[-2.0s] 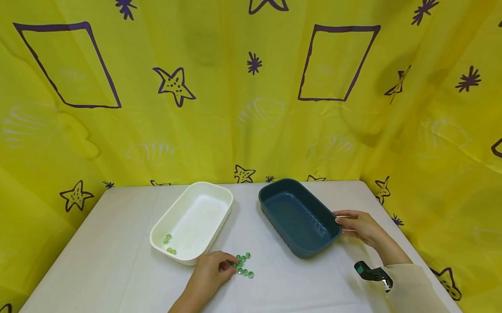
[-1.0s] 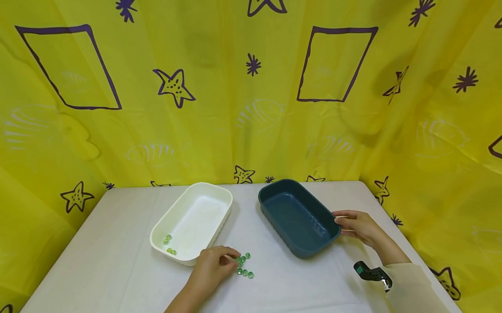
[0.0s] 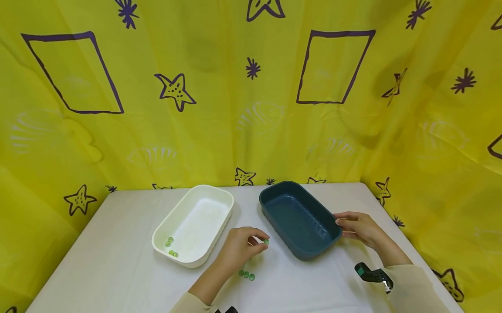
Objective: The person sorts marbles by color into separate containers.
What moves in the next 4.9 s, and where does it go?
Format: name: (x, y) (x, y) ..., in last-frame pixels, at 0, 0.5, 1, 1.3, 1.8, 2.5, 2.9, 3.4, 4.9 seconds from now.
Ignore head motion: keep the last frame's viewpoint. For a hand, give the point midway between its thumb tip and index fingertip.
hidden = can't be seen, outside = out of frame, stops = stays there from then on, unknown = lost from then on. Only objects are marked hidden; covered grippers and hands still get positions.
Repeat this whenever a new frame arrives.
green glass marble: (266, 242) (276, 234) (286, 227) (290, 226) (295, 225) hidden hidden (323, 232) (323, 232)
left hand: (272, 244) (283, 236) (292, 230) (296, 229) (300, 230) (300, 231) (299, 231) (284, 234) (247, 257)

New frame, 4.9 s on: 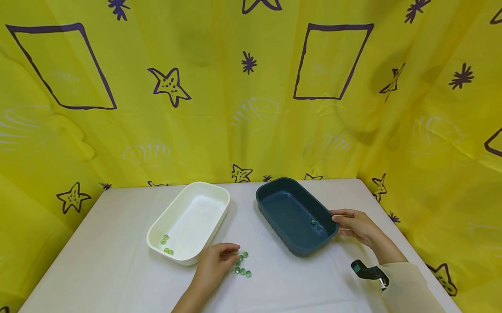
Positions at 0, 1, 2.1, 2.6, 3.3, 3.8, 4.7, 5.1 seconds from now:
green glass marble: (236, 254) (234, 254) (235, 253) (235, 252) (238, 249) (243, 244) (257, 231) (265, 227)
left hand: (244, 255) (240, 255) (240, 255) (240, 254) (244, 252) (248, 247) (263, 234) (271, 230)

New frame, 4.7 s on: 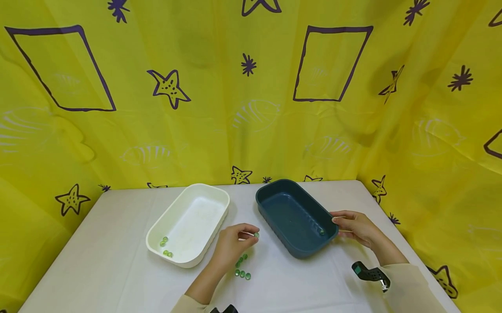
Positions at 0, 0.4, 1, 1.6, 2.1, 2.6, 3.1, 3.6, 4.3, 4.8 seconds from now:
green glass marble: (256, 234) (265, 230) (275, 226) (282, 223) (283, 223) (319, 229) stops
left hand: (262, 236) (271, 232) (281, 228) (287, 226) (289, 225) (288, 226) (271, 226) (249, 240) (244, 261) (244, 264)

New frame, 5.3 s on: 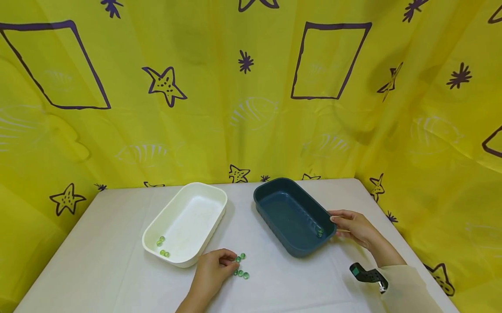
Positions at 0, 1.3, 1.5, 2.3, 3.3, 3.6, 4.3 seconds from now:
green glass marble: (236, 261) (237, 260) (236, 260) (234, 256) (238, 249) (240, 247) (247, 240)
left hand: (242, 264) (242, 265) (241, 264) (239, 257) (243, 252) (246, 249) (253, 242)

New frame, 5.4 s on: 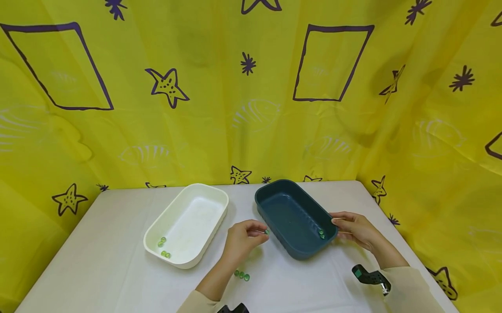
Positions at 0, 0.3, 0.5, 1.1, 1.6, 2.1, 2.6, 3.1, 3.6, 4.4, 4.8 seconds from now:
green glass marble: (266, 231) (270, 230) (274, 231) (282, 228) (288, 227) (308, 241) (308, 241) hidden hidden hidden hidden
left hand: (271, 234) (274, 232) (277, 232) (285, 230) (291, 230) (289, 232) (279, 232) (253, 245) (240, 262) (242, 273) (243, 276)

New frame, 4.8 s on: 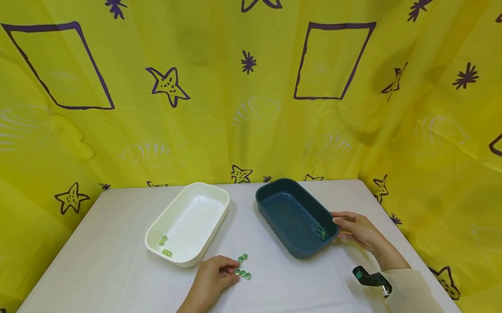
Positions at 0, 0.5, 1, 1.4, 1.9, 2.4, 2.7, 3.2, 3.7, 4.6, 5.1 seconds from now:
green glass marble: (237, 271) (237, 273) (238, 272) (237, 272) (237, 272) (237, 270) (237, 269) (238, 265) (241, 259) (252, 246) (259, 241)
left hand: (244, 275) (244, 275) (244, 275) (244, 275) (244, 275) (243, 273) (243, 272) (245, 268) (248, 262) (259, 248) (265, 243)

